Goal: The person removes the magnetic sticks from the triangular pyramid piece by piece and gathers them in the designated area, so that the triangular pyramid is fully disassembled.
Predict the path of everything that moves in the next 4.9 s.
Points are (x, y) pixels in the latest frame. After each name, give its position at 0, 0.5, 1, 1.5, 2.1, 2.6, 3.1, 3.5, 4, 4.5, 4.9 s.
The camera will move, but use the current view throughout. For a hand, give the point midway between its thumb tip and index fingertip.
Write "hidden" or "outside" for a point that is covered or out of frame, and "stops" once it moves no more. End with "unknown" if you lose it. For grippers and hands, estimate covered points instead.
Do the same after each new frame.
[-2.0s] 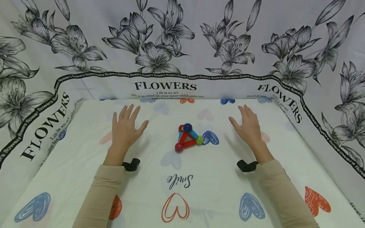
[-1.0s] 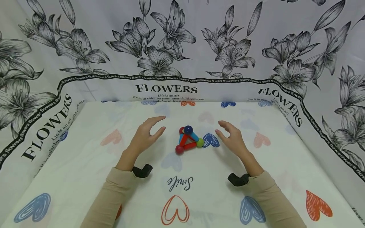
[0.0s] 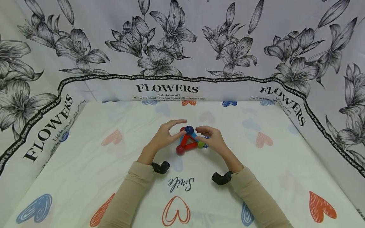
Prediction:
dark blue magnetic ball: (189, 130) (189, 130) (189, 132) (189, 132) (187, 132) (181, 132) (177, 132) (174, 133) (170, 134) (166, 136) (164, 138)
yellow-green magnetic stick: hidden hidden (184, 133) (184, 133) hidden hidden hidden (180, 133) (177, 134) (176, 134) (174, 135)
red magnetic stick: (184, 141) (184, 141) (185, 144) (185, 144) (184, 144) (182, 144) (180, 144) (179, 144) (176, 144) (174, 145) (173, 145)
light blue magnetic stick: (195, 136) (194, 135) (195, 136) (195, 136) (195, 135) (198, 135) (202, 135) (204, 136) (207, 137) (210, 138) (211, 140)
left hand: (182, 128) (187, 130) (187, 133) (187, 134) (185, 133) (180, 133) (175, 133) (172, 134) (168, 135) (164, 138) (163, 139)
right hand: (192, 134) (187, 134) (188, 135) (188, 136) (189, 135) (192, 134) (197, 134) (200, 135) (203, 136) (206, 138) (208, 141)

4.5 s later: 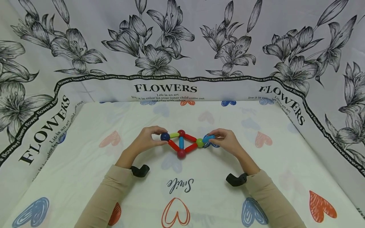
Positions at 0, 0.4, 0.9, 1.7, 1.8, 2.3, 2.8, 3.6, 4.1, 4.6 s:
light blue magnetic stick: (209, 139) (210, 140) (211, 141) (211, 145) stops
right hand: (206, 138) (208, 141) (209, 143) (209, 147) (209, 147) (205, 141) (188, 134) (166, 137) (165, 141) (165, 140)

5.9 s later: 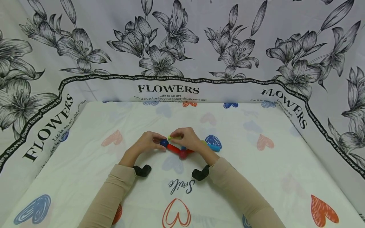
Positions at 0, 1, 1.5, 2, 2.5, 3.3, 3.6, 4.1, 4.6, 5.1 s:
dark blue magnetic ball: (164, 143) (164, 143) (164, 143) (162, 140) (161, 131) (164, 120) stops
left hand: (162, 145) (162, 144) (161, 144) (159, 141) (158, 132) (160, 120) stops
right hand: (166, 139) (164, 146) (164, 147) (163, 150) (164, 150) (164, 150) (164, 149) (164, 150) (164, 149) (169, 146)

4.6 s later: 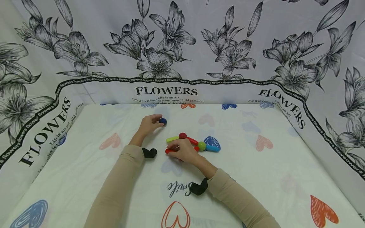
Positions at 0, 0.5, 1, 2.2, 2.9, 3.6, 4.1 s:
yellow-green magnetic stick: (172, 139) (172, 139) (172, 139) (173, 139) (172, 139) (162, 137) (156, 136)
left hand: (158, 120) (158, 122) (163, 130) (169, 141) (169, 140) (158, 137) (151, 136)
right hand: (163, 152) (167, 148) (176, 138) (178, 135) stops

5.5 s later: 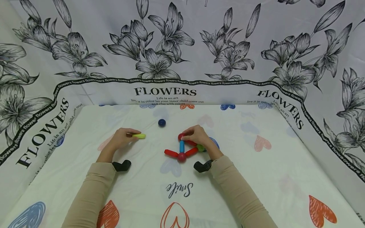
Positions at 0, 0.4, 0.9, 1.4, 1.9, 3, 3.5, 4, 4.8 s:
red magnetic stick: (171, 153) (171, 153) (171, 153) (171, 153) (171, 153) (172, 153) (172, 153) (169, 154) (152, 147)
left hand: (134, 136) (134, 136) (133, 136) (136, 134) (145, 138) (169, 155) (170, 156) (167, 155) (149, 149)
right hand: (178, 136) (177, 136) (178, 135) (180, 136) (179, 147) (176, 158) stops

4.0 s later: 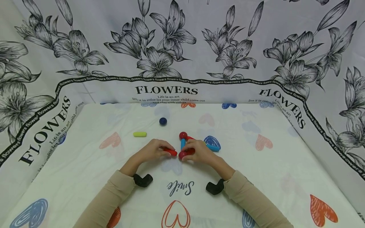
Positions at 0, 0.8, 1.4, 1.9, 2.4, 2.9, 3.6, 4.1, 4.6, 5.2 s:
red magnetic stick: (171, 152) (153, 145) (142, 143) (137, 140) stops
left hand: (168, 153) (151, 147) (140, 144) (134, 141) (135, 140) (133, 140) (138, 140) (151, 144) (162, 145) (172, 141)
right hand: (177, 156) (177, 157) (177, 157) (177, 157) (177, 156) (177, 157) (178, 160) (180, 164) (180, 162) (183, 152)

